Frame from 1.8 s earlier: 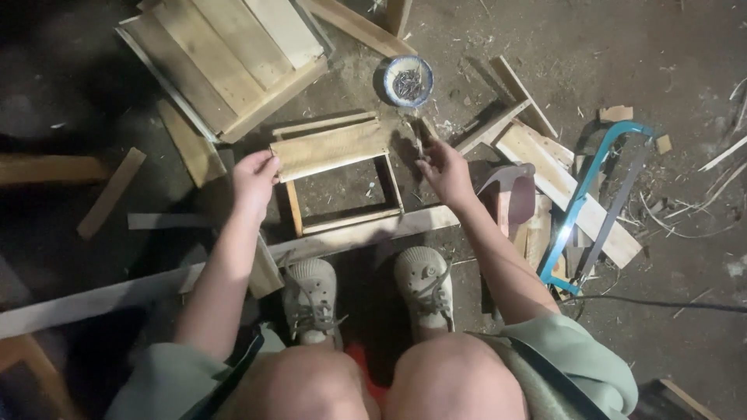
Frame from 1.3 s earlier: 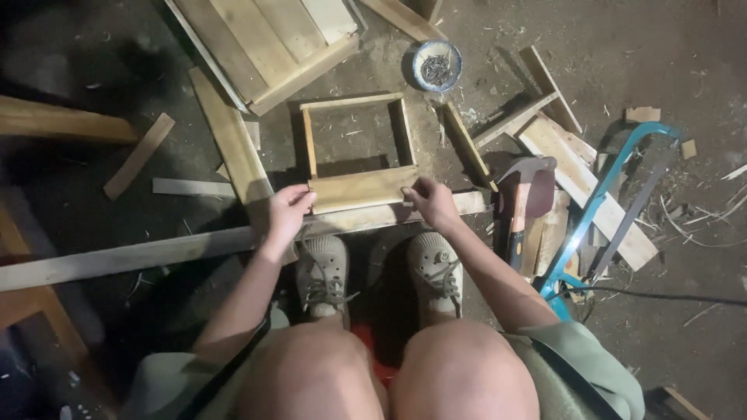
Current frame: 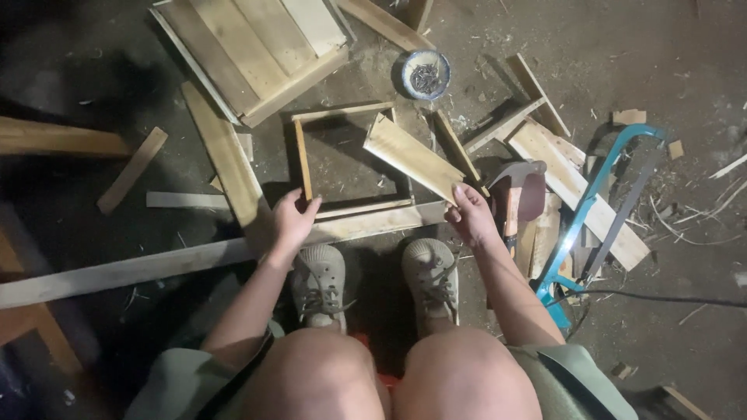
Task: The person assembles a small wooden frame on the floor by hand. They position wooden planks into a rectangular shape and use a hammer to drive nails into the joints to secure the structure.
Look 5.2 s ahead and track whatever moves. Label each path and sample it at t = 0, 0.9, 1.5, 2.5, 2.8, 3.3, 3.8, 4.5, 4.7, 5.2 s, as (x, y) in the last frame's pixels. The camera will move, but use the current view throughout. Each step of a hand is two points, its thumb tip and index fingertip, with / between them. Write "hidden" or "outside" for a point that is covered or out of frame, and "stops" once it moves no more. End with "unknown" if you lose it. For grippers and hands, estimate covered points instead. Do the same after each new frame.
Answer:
short flat wooden plank: (414, 161) (452, 143) (458, 157) (448, 162) (456, 154) (460, 150) (421, 166) (409, 178) (403, 180) (378, 195)
small rectangular wooden frame: (353, 161) (351, 158) (349, 154) (349, 151) (356, 151) (375, 159) (385, 151) (379, 154) (364, 155) (371, 150)
left hand: (320, 201)/(302, 192) (284, 156)/(285, 140) (324, 98)/(336, 92) (324, 197)/(328, 204) (322, 195)/(324, 202) (324, 152)/(320, 154) (332, 150)/(324, 159) (338, 186)/(334, 186) (324, 190)/(321, 195) (310, 179)/(314, 182)
right hand: (457, 185)/(452, 187) (491, 181)/(485, 181) (498, 189)/(494, 190) (492, 190)/(487, 190) (497, 188)/(491, 186) (501, 185)/(495, 182) (471, 183)/(471, 183) (457, 188)/(455, 186) (451, 188)/(450, 186) (425, 198)/(426, 194)

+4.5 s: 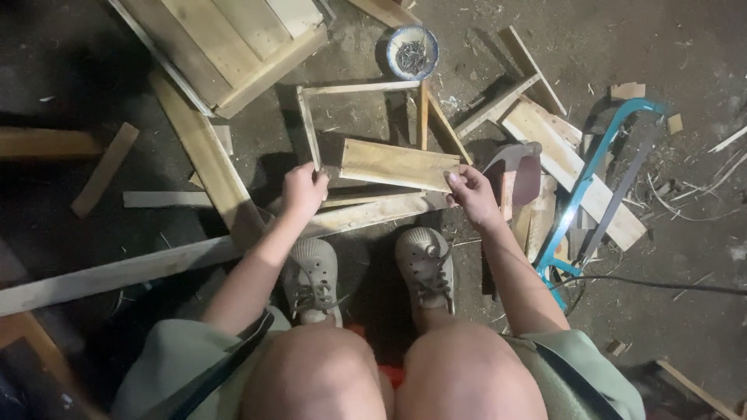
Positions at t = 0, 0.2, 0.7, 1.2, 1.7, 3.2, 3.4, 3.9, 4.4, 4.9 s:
short flat wooden plank: (399, 166) (393, 168) (367, 185) (359, 186) (365, 187) (363, 167) (362, 167) (359, 169) stops
small rectangular wooden frame: (366, 142) (350, 144) (356, 137) stops
left hand: (325, 177)/(322, 178) (310, 182)/(308, 187) (295, 171)/(300, 173) (305, 187)/(299, 180) (309, 177)/(306, 179) (307, 173)/(297, 164) (306, 175)/(298, 165) (307, 178)/(299, 167) stops
right hand: (449, 175)/(448, 172) (444, 175)/(442, 173) (417, 187)/(418, 182) (403, 188)/(411, 184) (408, 191)/(422, 179) (411, 161)/(421, 156) (404, 164)/(415, 158) (400, 169)/(412, 160) (414, 172)/(415, 163) (414, 176)/(413, 165)

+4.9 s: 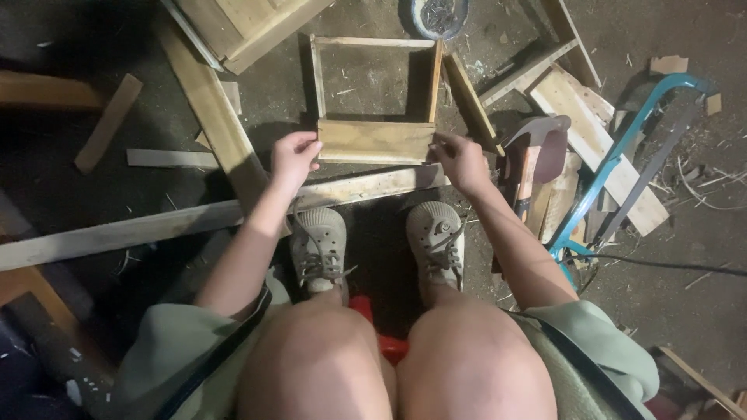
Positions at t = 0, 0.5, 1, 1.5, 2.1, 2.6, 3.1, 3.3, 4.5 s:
claw hammer: (526, 170) (526, 170) (526, 170) (526, 173) (498, 164) (369, 179) (363, 177) (365, 177) (402, 173)
left hand: (321, 142)/(315, 135) (319, 143)/(314, 144) (327, 153)/(311, 155) (331, 160)/(324, 167) (319, 159)/(319, 160) (320, 159)/(319, 160) (320, 164)/(320, 163) (321, 160)/(321, 163) (327, 160)/(316, 154)
right hand: (434, 148)/(434, 137) (435, 149)/(435, 141) (468, 160)/(473, 155) (513, 178)/(534, 180) (471, 172)/(482, 170) (379, 195)/(387, 186) (382, 190)/(380, 181) (377, 188)/(377, 177) (402, 184)/(408, 179)

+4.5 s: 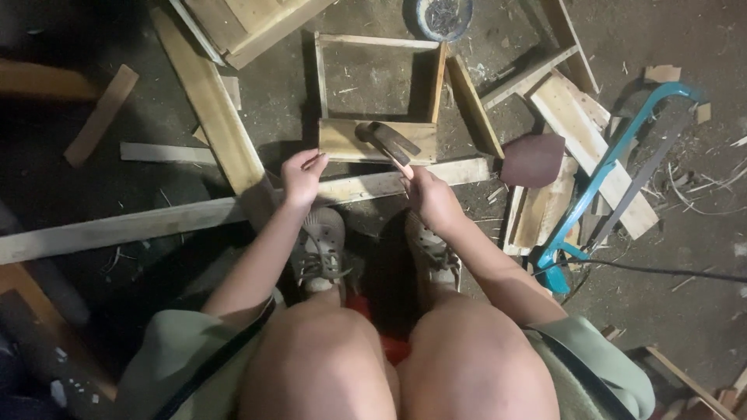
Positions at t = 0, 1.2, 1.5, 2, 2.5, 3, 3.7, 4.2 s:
claw hammer: (406, 173) (384, 176) (403, 178) (415, 182) (414, 179) (371, 148) (370, 148) (357, 150)
left hand: (328, 158)/(317, 151) (324, 157)/(312, 145) (330, 151)/(317, 141) (337, 157)/(319, 136) (324, 141)/(311, 129) (333, 145)/(321, 139) (333, 145)/(323, 144) (329, 152)/(321, 144)
right hand: (405, 184)/(410, 179) (388, 190)/(391, 181) (402, 193)/(406, 184) (412, 193)/(417, 188) (414, 190)/(417, 184) (375, 164)/(383, 160) (373, 166)/(383, 162) (367, 163)/(375, 161)

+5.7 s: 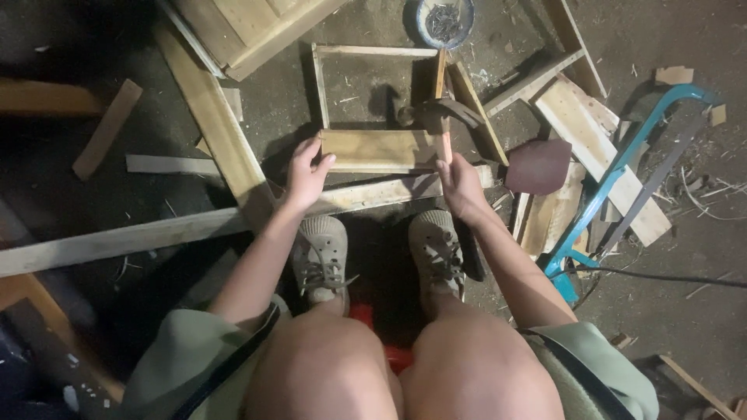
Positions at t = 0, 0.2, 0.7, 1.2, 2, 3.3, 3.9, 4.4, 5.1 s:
short flat wooden plank: (381, 149) (381, 150) (381, 148) (378, 150) (308, 126) (339, 154) (389, 177) (382, 166) (310, 167)
claw hammer: (447, 157) (446, 158) (444, 157) (414, 164) (498, 159) (474, 212) (474, 212) (474, 212) (477, 188)
left hand: (335, 159)/(324, 134) (334, 157)/(323, 131) (335, 155)/(323, 137) (339, 155)/(328, 144) (245, 143)/(237, 137) (278, 169)/(272, 165) (344, 205)/(337, 199) (349, 202)/(341, 197) (283, 161)/(275, 156)
right hand: (437, 163)/(440, 168) (434, 165)/(439, 174) (430, 166)/(436, 172) (404, 171)/(417, 162) (484, 157)/(490, 171) (376, 198)/(377, 194) (344, 223)/(351, 219) (352, 217)/(358, 213) (455, 190)/(475, 183)

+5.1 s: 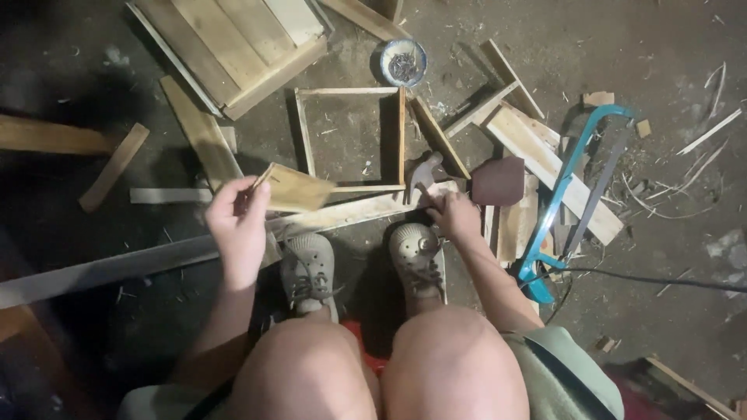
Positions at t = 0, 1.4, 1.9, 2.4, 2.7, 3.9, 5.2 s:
short flat wooden plank: (292, 190) (325, 195) (322, 190) hidden hidden (323, 232) (316, 228)
claw hammer: (445, 207) (386, 174) (380, 185) (374, 193) (373, 195) (362, 194) (360, 197)
left hand: (268, 186)/(261, 183) (332, 186)/(325, 185) (328, 185)/(319, 184) (324, 190)/(318, 191) (320, 195)/(316, 195) (308, 186)/(307, 192) (313, 188)/(307, 194)
right hand: (429, 213)/(446, 206) (387, 196)/(398, 176) (383, 205)/(393, 184) (378, 214)/(388, 194) (379, 215)/(385, 196) (365, 213)/(367, 184) (374, 215)/(368, 189)

